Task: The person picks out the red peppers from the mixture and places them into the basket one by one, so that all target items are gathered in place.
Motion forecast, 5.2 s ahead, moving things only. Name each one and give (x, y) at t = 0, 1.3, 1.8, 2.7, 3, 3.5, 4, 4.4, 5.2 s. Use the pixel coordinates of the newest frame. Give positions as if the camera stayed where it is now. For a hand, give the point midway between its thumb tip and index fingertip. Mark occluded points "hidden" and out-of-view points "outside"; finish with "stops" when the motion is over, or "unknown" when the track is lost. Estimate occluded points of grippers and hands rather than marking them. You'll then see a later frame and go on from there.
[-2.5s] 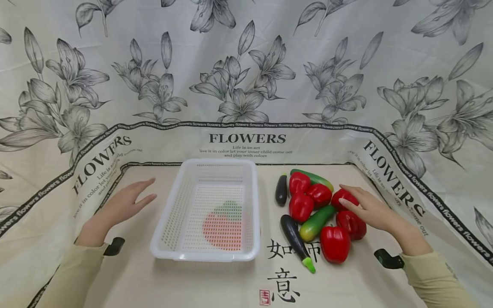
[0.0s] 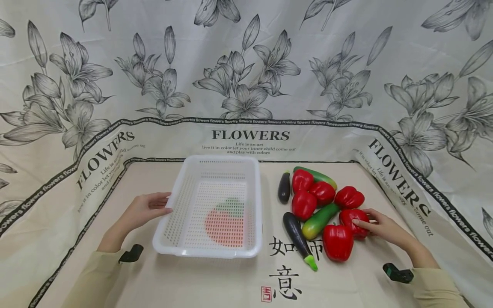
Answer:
red bell pepper: (354, 223) (355, 221) (356, 213) (339, 200) (328, 197) (305, 191) (284, 185) (273, 180) (242, 173)
right hand: (363, 217) (365, 213) (366, 206) (347, 192) (337, 188) (314, 184) (293, 177) (281, 172) (251, 165)

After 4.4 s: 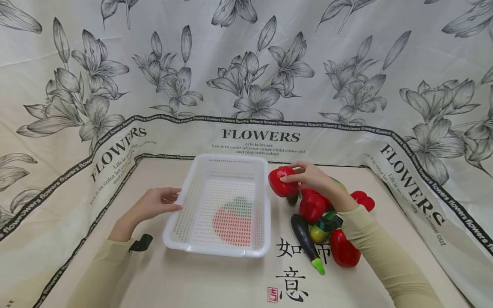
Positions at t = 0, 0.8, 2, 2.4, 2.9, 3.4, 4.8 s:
red bell pepper: (283, 181) (253, 173) (224, 179) (219, 180) (216, 180) (212, 181) (212, 181)
right hand: (292, 173) (261, 166) (230, 174) (225, 175) (224, 176) (222, 177) (225, 174)

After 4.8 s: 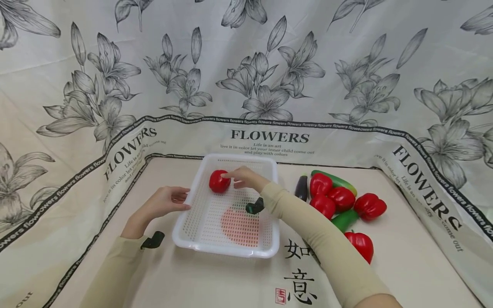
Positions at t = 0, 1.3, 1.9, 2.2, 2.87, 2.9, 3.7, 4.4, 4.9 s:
right hand: (233, 175) (257, 175) (289, 179) (308, 184) (342, 194) (344, 195) (371, 215) (369, 232) (365, 239)

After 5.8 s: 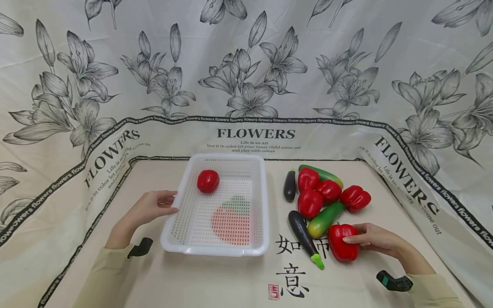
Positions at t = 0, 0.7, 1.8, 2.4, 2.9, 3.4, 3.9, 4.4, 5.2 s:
red bell pepper: (344, 242) (344, 236) (330, 210) (315, 197) (306, 191) (292, 186) (280, 182) (268, 178) (245, 172)
right hand: (351, 233) (351, 227) (336, 200) (322, 189) (315, 182) (301, 178) (286, 177) (274, 173) (252, 168)

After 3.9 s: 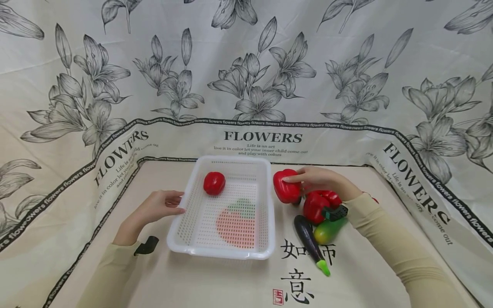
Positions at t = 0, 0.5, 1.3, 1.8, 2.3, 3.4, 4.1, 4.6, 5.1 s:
red bell pepper: (287, 186) (275, 181) (252, 175) (242, 175) (237, 177) (234, 183) stops
right hand: (292, 181) (281, 177) (259, 171) (249, 171) (243, 172) (242, 177) (241, 178) (242, 179) (245, 177)

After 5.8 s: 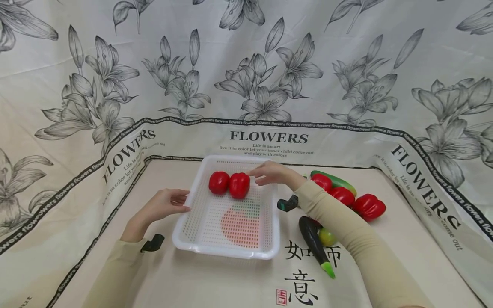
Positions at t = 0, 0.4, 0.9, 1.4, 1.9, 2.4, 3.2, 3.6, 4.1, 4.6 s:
right hand: (257, 173) (262, 172) (270, 172) (289, 170) (312, 170) (336, 172) (366, 180) (382, 188) (398, 201) (394, 210)

